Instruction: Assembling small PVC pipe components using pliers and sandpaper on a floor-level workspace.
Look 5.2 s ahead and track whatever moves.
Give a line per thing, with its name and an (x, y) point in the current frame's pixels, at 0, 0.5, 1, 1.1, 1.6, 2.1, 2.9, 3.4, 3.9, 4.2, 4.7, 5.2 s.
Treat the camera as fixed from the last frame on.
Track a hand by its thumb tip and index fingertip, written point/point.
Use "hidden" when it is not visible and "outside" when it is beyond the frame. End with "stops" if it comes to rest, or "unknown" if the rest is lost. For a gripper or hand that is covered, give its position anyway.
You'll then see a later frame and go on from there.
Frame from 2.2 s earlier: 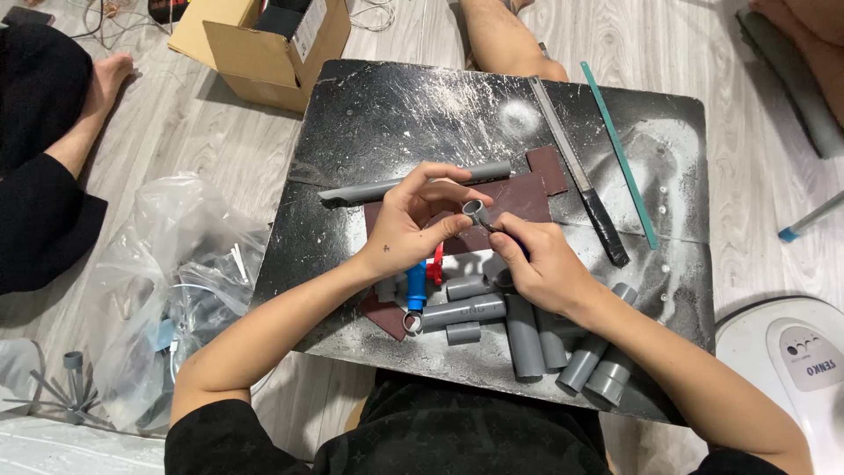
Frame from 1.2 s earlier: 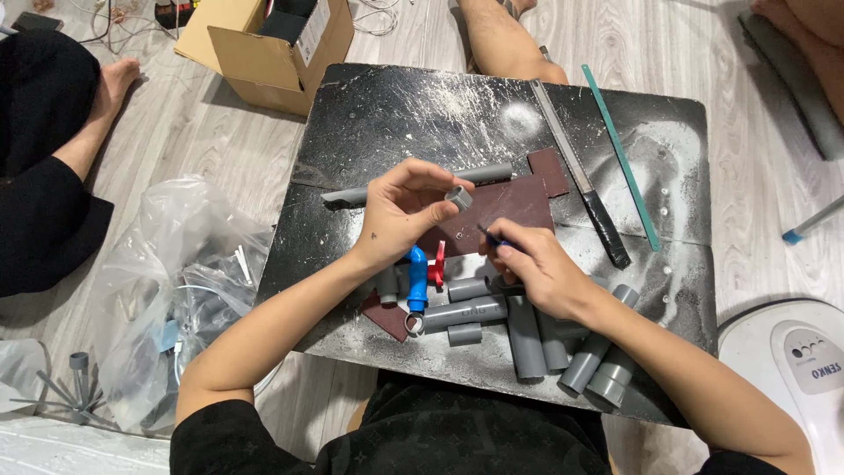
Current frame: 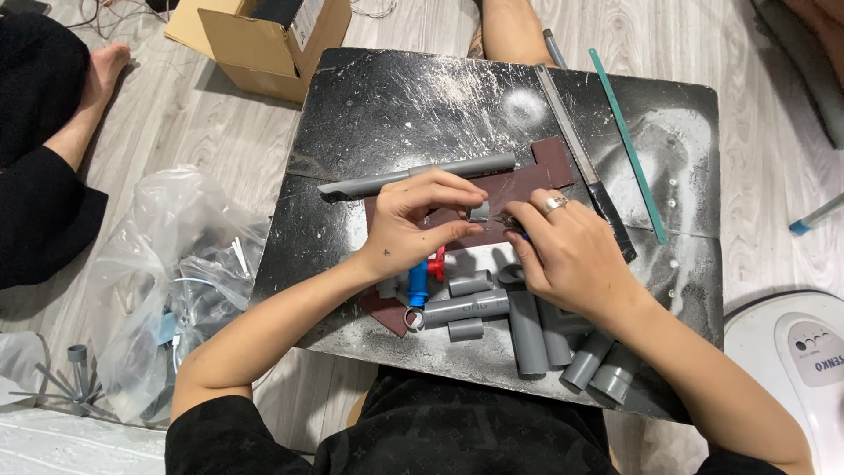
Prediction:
left hand: (481, 226)/(480, 195) (484, 226)/(486, 200) (484, 228)/(486, 204) (484, 229)/(485, 205) (483, 224)/(485, 209) (482, 229)/(484, 199) (481, 220)/(484, 204) (479, 222)/(484, 208) (480, 223)/(481, 209) (481, 224)/(482, 210) stops
right hand: (507, 230)/(508, 211) (508, 233)/(509, 216) (514, 235)/(518, 234) (514, 235)/(519, 233) (504, 234)/(506, 225) (506, 231)/(506, 219) (507, 228)/(505, 212) (508, 234)/(507, 222) (506, 234)/(507, 225) (509, 238)/(510, 232) stops

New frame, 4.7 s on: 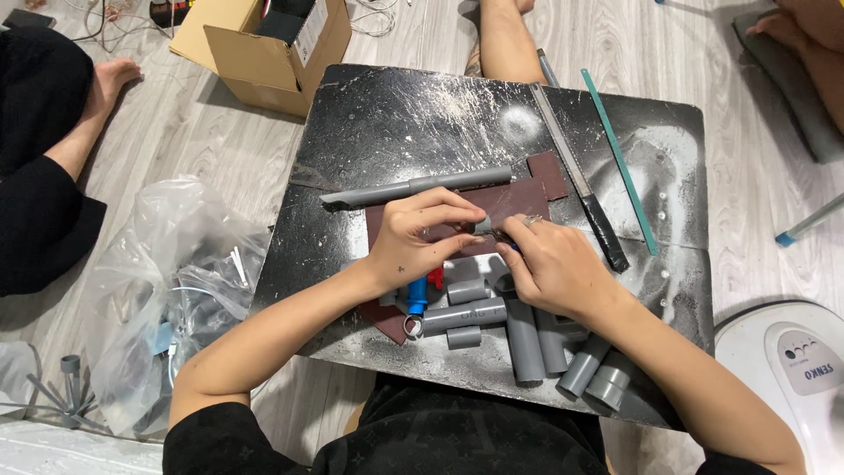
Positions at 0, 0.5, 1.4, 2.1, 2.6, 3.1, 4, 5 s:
small gray PVC ring piece: (483, 226) (484, 228) (483, 229) (481, 227) (477, 213) (478, 217) (472, 210) (473, 202)
blue-handled cutting pliers: (505, 239) (505, 243) (503, 243) (509, 243) (515, 236) (514, 238) (524, 238) (519, 254)
left hand: (480, 234)/(482, 218) (481, 237)/(483, 223) (478, 239)/(484, 222) (479, 234)/(483, 213) (477, 223)/(469, 213) (479, 229)/(474, 217) (476, 222)/(478, 185) (467, 208)/(473, 175)
right hand: (501, 245)/(509, 241) (501, 249)/(505, 243) (502, 248)/(500, 242) (498, 245)/(499, 250) (502, 239)/(501, 231) (502, 241)/(497, 231) (514, 236)/(507, 239) (501, 262)/(489, 223)

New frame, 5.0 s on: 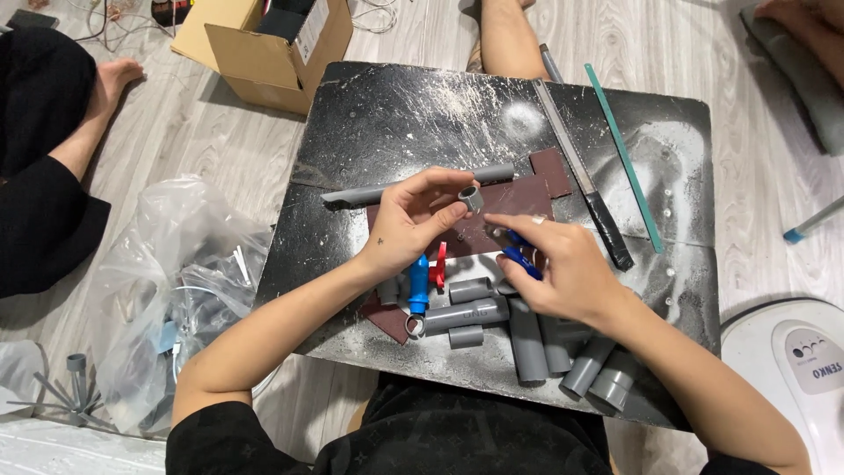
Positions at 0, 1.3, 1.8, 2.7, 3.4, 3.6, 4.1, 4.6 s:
right hand: (500, 259)/(488, 221) (501, 244)/(484, 223) (500, 244)/(483, 226) (498, 242)/(481, 225) (497, 242)/(477, 235) stops

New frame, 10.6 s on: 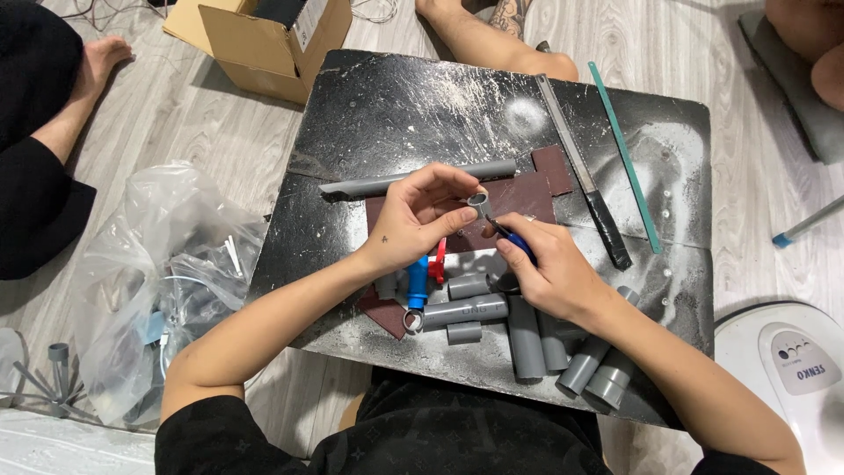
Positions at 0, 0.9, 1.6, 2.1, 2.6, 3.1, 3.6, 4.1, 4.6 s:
small gray PVC ring piece: (479, 203) (479, 206) (481, 203) (479, 200) (471, 191) (476, 202) (497, 226) (526, 215) (544, 217)
left hand: (476, 213)/(479, 180) (477, 215)/(475, 184) (478, 212)/(476, 179) (480, 212)/(477, 174) (466, 200)/(468, 166) (470, 213)/(473, 174) (485, 232)/(491, 206) (432, 190)/(427, 169) (443, 172)/(437, 153)
right hand: (498, 240)/(481, 236) (500, 237)/(492, 245) (501, 234)/(505, 256) (504, 237)/(510, 231) (496, 248)/(502, 229) (490, 250)/(493, 219) (500, 237)/(506, 234) (518, 223)/(521, 206) (533, 219)/(541, 207)

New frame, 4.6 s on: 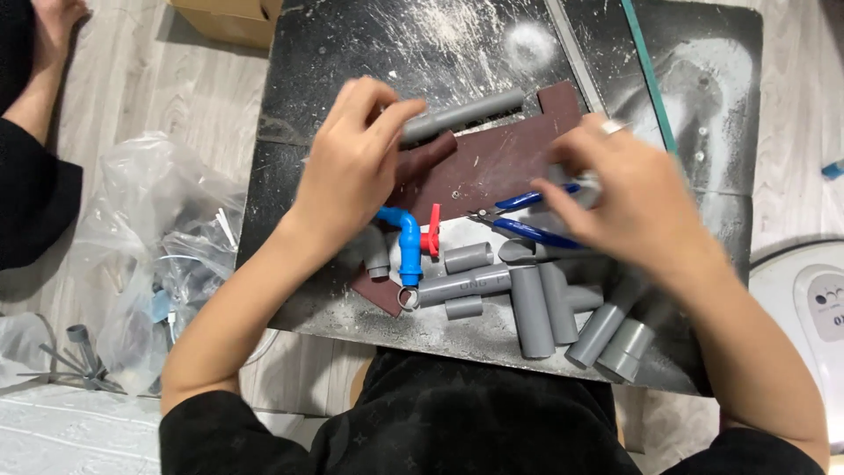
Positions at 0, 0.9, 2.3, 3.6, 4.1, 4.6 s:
small gray PVC ring piece: (559, 174) (714, 99) (788, 168) (840, 159) (799, 169) hidden
black paint-spattered table: (508, 178) (489, 183) (508, 180) (539, 184) (524, 199) (519, 194)
gray PVC elbow fitting: (371, 248) (371, 248) (371, 248) (371, 248) (371, 248) (386, 211)
left hand: (431, 128)/(420, 104) (391, 315)/(387, 335) (276, 227)/(278, 183) (296, 222)/(281, 171) (316, 215)/(255, 147) (364, 227)/(393, 185)
right hand: (546, 178)/(556, 163) (685, 82)/(707, 95) (816, 156)/(793, 148) outside/(830, 166) (817, 173)/(790, 174) outside

